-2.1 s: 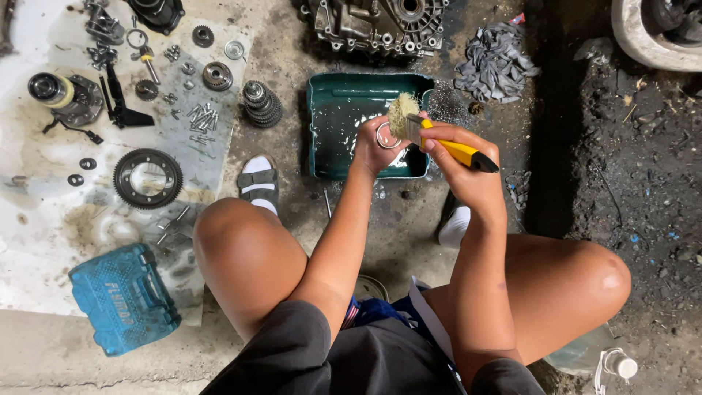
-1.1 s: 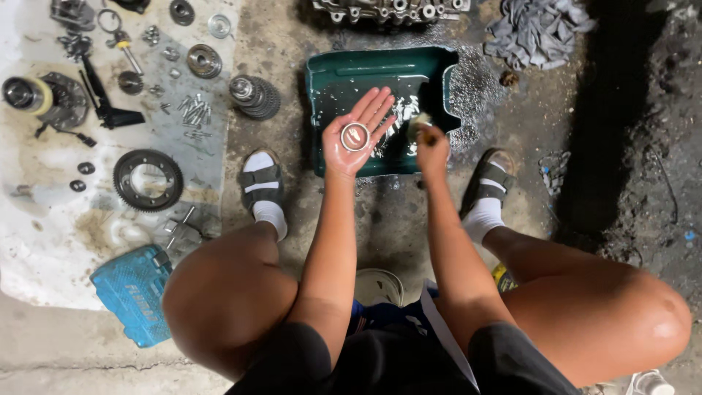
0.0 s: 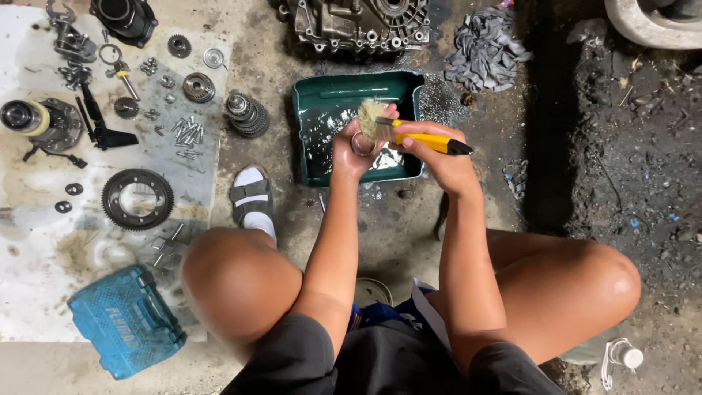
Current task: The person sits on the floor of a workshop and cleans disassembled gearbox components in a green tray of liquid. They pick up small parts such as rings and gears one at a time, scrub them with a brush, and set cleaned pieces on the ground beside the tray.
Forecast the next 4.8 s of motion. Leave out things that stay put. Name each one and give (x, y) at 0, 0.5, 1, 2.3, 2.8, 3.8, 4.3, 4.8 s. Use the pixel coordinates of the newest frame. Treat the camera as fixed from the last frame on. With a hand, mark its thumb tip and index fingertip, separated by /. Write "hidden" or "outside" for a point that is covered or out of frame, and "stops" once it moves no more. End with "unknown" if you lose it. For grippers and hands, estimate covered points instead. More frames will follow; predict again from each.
yellow-handled brush: (415, 134) (424, 143) (425, 148) (402, 143) (392, 153) (407, 153) (390, 164) (403, 155)
small metal ring: (363, 143) (367, 138) (370, 141) hidden hidden (358, 138) (349, 144) hidden
left hand: (358, 118)/(384, 106) (365, 114)/(390, 100) (379, 121)/(391, 102) (363, 106)/(376, 115) (369, 114)/(379, 131) (352, 116)/(354, 135) (342, 124)/(357, 126) (380, 118)/(382, 137)
right hand: (405, 142)/(399, 132) (414, 151)/(407, 139) (415, 159)/(406, 145) (400, 135)/(394, 129) (381, 151)/(378, 144) (396, 136)/(393, 133) (381, 148)/(376, 145) (385, 153)/(383, 146)

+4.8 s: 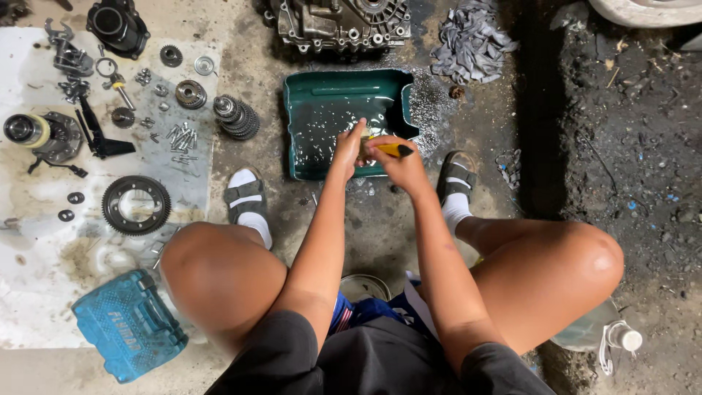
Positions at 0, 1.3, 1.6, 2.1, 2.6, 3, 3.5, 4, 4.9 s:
yellow-handled brush: (387, 148) (370, 169) (371, 173) (381, 156) (359, 169) (381, 145) (397, 140) (383, 143) (384, 150)
small metal ring: hidden (344, 162) (345, 170) (334, 171) (317, 164) (357, 155) (361, 129) hidden hidden
left hand: (365, 114)/(368, 133) (348, 150)/(347, 147) (351, 167)/(349, 167) (338, 157)/(336, 165) (320, 148)/(316, 154) (364, 118)/(372, 139) (364, 108)/(366, 113) (359, 110)/(362, 139) (333, 132)/(340, 149)
right hand: (369, 147)/(366, 140) (362, 167)/(355, 155) (364, 172)/(355, 164) (369, 141)/(373, 134) (351, 160)/(349, 152) (362, 144)/(361, 138) (383, 128)/(386, 121) (359, 144)/(357, 141) (375, 139)/(373, 131)

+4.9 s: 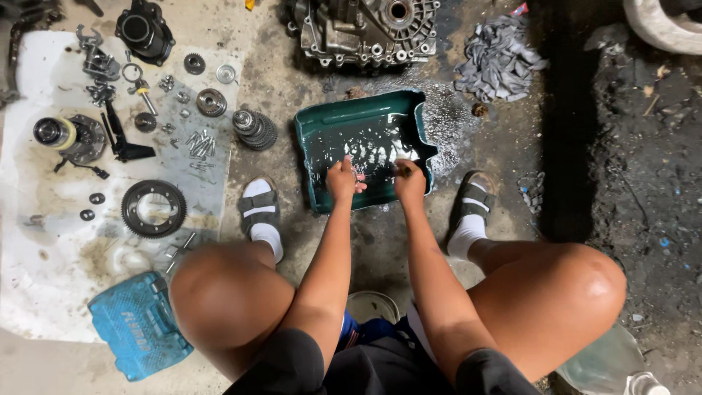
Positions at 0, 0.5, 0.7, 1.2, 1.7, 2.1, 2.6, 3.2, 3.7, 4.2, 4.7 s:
yellow-handled brush: (403, 169) (382, 178) (385, 174) (380, 168) (389, 159) (398, 155) (385, 165) (392, 164) (378, 168) (387, 178) (384, 171)
small metal ring: hidden hidden hidden hidden (356, 153) (366, 153) hidden hidden hidden (339, 164) (339, 163)
left hand: (351, 147)/(357, 164) (345, 148)/(347, 159) (357, 138)/(357, 145) (359, 119)/(378, 124) (358, 114)/(368, 115) (370, 126)/(386, 127) (356, 111)/(369, 133) (391, 114)/(394, 128) (310, 129)/(339, 133) (335, 141)/(344, 143) (322, 134)/(337, 144)
right hand: (394, 158)/(393, 150) (378, 157)/(371, 155) (375, 164)/(373, 157) (371, 167)/(373, 158) (380, 158)/(380, 153) (387, 152)/(386, 145) (372, 159)/(372, 153) (384, 161)/(381, 154) (366, 165)/(363, 158) (377, 175)/(375, 165) (379, 160)/(377, 155)

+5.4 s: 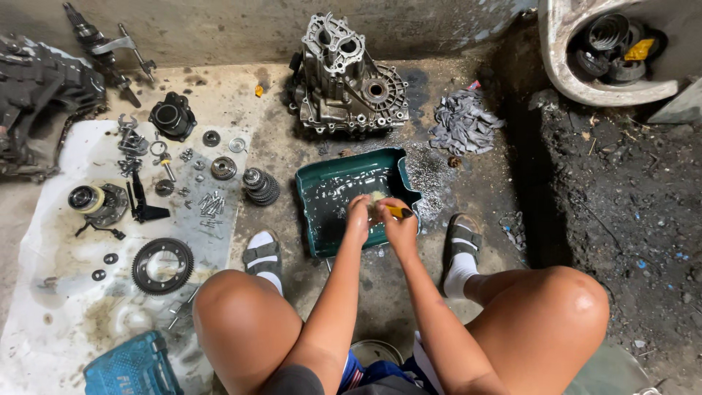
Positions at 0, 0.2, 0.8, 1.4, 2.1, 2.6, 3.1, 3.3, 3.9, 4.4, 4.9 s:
yellow-handled brush: (391, 208) (376, 213) (392, 207) (364, 219) (382, 206) (395, 203) (383, 209) (384, 211) (369, 209) (362, 222) (396, 202)
left hand: (368, 187)/(374, 188) (354, 178)/(362, 188) (368, 183)/(375, 193) (327, 209)/(338, 216) (355, 191)/(373, 198) (373, 182)/(384, 189) (360, 175)/(366, 186) (359, 185)/(364, 194) (334, 208)/(336, 221) (327, 211)/(329, 224) (357, 199)/(362, 210)
right hand: (377, 203)/(376, 198) (363, 212)/(361, 208) (375, 200)/(375, 198) (355, 233)/(354, 212) (372, 202)/(371, 199) (385, 195)/(384, 192) (365, 202)/(362, 200) (370, 203)/(367, 200) (360, 218)/(357, 196) (350, 230)/(351, 212) (394, 198)/(385, 188)

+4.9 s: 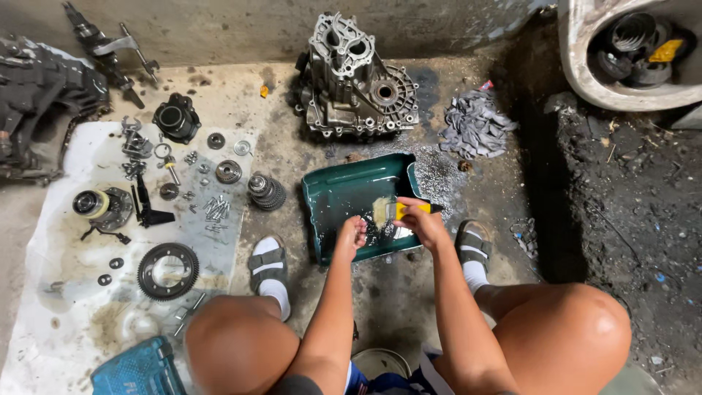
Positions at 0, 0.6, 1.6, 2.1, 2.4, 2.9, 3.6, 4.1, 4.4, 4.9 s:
yellow-handled brush: (405, 210) (384, 231) (380, 212) (369, 230) (384, 222) (383, 221) (389, 219) (371, 226) (368, 234) (373, 209)
small metal ring: (359, 228) hidden (349, 233) (346, 235) (349, 231) (354, 224) (361, 215) (341, 223) (344, 226) (345, 214)
left hand: (364, 205)/(369, 216) (383, 185)/(386, 198) (337, 212)/(347, 224) (342, 212)/(345, 217) (354, 200)/(367, 201) (376, 194)/(383, 207) (356, 192)/(363, 198) (334, 205)/(341, 213) (335, 202)/(342, 216) (335, 188)/(343, 189)
right hand: (403, 205)/(394, 194) (375, 225)/(375, 216) (374, 208)/(380, 198) (364, 230)/(361, 217) (379, 212)/(373, 210) (373, 224)/(373, 211) (395, 210)/(386, 210) (364, 231)/(362, 222) (358, 236)/(358, 221) (363, 206)/(364, 196)

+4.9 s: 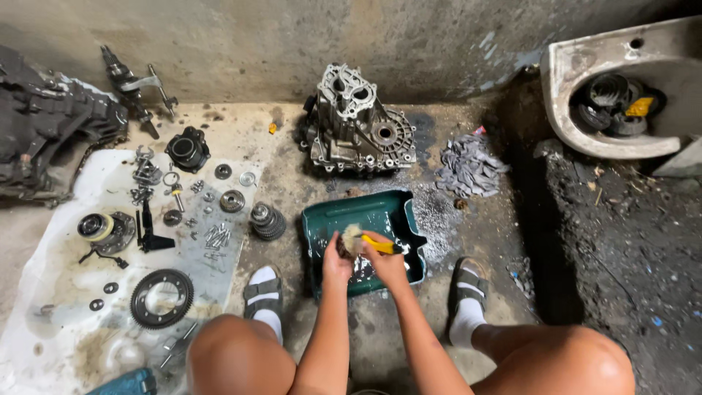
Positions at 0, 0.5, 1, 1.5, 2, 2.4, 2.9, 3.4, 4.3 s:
yellow-handled brush: (371, 244) (372, 245) (384, 238) (373, 243) (375, 259) (373, 256) (387, 253) (407, 255) (385, 255)
small metal ring: (343, 248) hidden hidden hidden (337, 262) (340, 265) (356, 256) (375, 246) (347, 246)
left hand: (335, 222)/(343, 223) (357, 218)/(366, 223) (364, 225)/(371, 228) (347, 226)/(361, 231) (331, 247)/(339, 250) (333, 247)/(341, 250) (374, 236)/(378, 249) (382, 226)/(383, 239) (337, 227)/(353, 232)
right hand: (362, 241)/(362, 231) (367, 250)/(365, 236) (376, 236)/(380, 227) (360, 242)/(360, 236) (369, 256)/(371, 247) (361, 248)/(366, 250) (373, 251)/(373, 242) (391, 241)/(387, 238) (383, 241)/(383, 240)

